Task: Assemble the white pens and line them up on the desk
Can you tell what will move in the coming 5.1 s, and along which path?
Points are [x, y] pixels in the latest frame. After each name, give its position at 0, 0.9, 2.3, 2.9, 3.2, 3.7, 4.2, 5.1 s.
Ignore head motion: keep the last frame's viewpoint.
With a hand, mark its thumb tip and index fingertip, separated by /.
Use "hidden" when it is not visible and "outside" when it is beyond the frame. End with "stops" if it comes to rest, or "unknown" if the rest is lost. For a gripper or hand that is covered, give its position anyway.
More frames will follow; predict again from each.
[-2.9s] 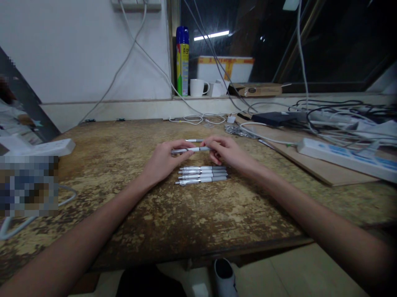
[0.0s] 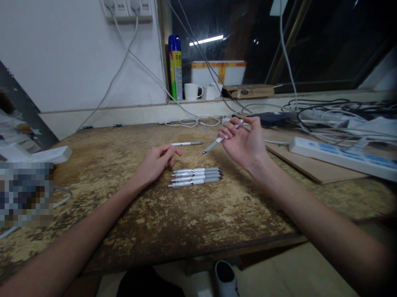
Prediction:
white pen with grey grip: [222, 137] [225, 135] [191, 152] [191, 150] [191, 151] [191, 164] [192, 167] [194, 166]
left hand: [176, 148]/[182, 157] [178, 149]/[183, 158] [181, 149]/[180, 153] [180, 151]/[179, 152] [180, 152]/[180, 152] [183, 165]/[182, 166] [183, 165]/[183, 168] [179, 162]/[181, 164]
right hand: [246, 106]/[241, 125] [249, 108]/[245, 120] [201, 144]/[203, 154] [205, 144]/[213, 155] [203, 146]/[213, 157] [199, 164]/[202, 168] [199, 164]/[201, 169] [204, 155]/[204, 159]

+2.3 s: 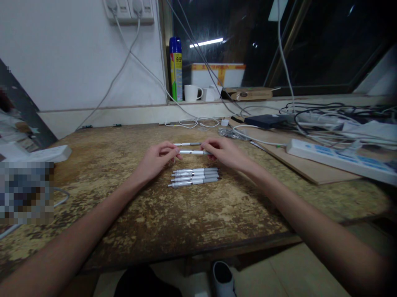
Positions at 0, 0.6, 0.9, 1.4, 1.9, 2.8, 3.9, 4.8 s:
white pen with grey grip: [191, 153] [191, 151] [191, 152] [190, 164] [192, 168] stops
left hand: [181, 149]/[180, 154] [180, 151]/[179, 152] [180, 152]/[179, 152] [183, 165]/[182, 167] [182, 165]/[182, 168] [178, 162]/[181, 164] [181, 144]/[179, 144] [188, 146]/[188, 147]
right hand: [201, 144]/[202, 154] [204, 144]/[212, 155] [203, 147]/[212, 158] [199, 164]/[201, 169] [198, 164]/[200, 169] [204, 155]/[204, 160] [203, 150]/[205, 157] [206, 149]/[203, 152]

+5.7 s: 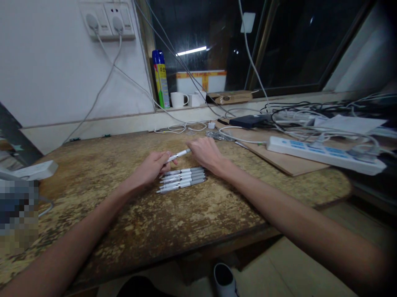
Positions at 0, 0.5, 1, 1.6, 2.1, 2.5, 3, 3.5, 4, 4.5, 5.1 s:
white pen with grey grip: [179, 155] [173, 151] [173, 152] [173, 156] [173, 157] [173, 156] [172, 154] [165, 155] [164, 155] [160, 152] [156, 154]
left hand: [174, 152]/[178, 165] [167, 152]/[168, 158] [167, 152]/[169, 160] [174, 158]/[175, 161] [171, 156]/[168, 169] [171, 156]/[166, 170] [170, 155]/[172, 164] [168, 156]/[174, 152] [168, 156]/[174, 152] [163, 154]/[166, 145] [161, 154]/[162, 151]
right hand: [194, 147]/[191, 150] [182, 150]/[183, 157] [180, 152]/[180, 152] [178, 155]/[177, 156] [177, 158]/[176, 157] [179, 157]/[176, 154] [181, 152]/[179, 151] [188, 142]/[186, 143] [183, 145]/[185, 153] [188, 142]/[189, 147] [190, 138]/[192, 144]

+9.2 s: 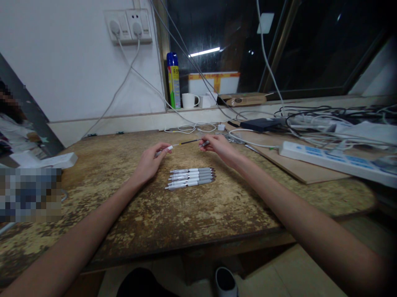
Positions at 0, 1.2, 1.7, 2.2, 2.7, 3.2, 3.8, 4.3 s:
white pen with grey grip: [167, 149] [172, 153] [170, 152] [171, 152] [172, 152] [178, 153] stops
left hand: [170, 149]/[173, 150] [175, 154]/[178, 151] [174, 152]/[176, 150] [175, 153]/[177, 151] [176, 152]/[178, 150] [179, 155]/[182, 152] stops
right hand: [202, 138]/[201, 143] [191, 145]/[190, 150] [195, 145]/[192, 142] [191, 148]/[190, 145] [190, 148]/[188, 146] [186, 153]/[184, 151] [187, 148]/[184, 150] [186, 148]/[183, 152]

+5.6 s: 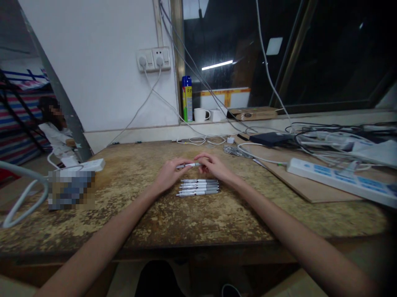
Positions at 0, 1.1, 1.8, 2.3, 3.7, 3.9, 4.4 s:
white pen with grey grip: [191, 165] [186, 159] [206, 152] [211, 150] stops
left hand: [192, 166]/[196, 165] [187, 158]/[189, 156] [181, 155]/[186, 157] [180, 155]/[184, 159] [185, 159]/[190, 163] stops
right hand: [198, 160]/[194, 161] [196, 163]/[193, 161] [216, 135]/[215, 140] [223, 135]/[222, 140] [224, 132]/[222, 137] stops

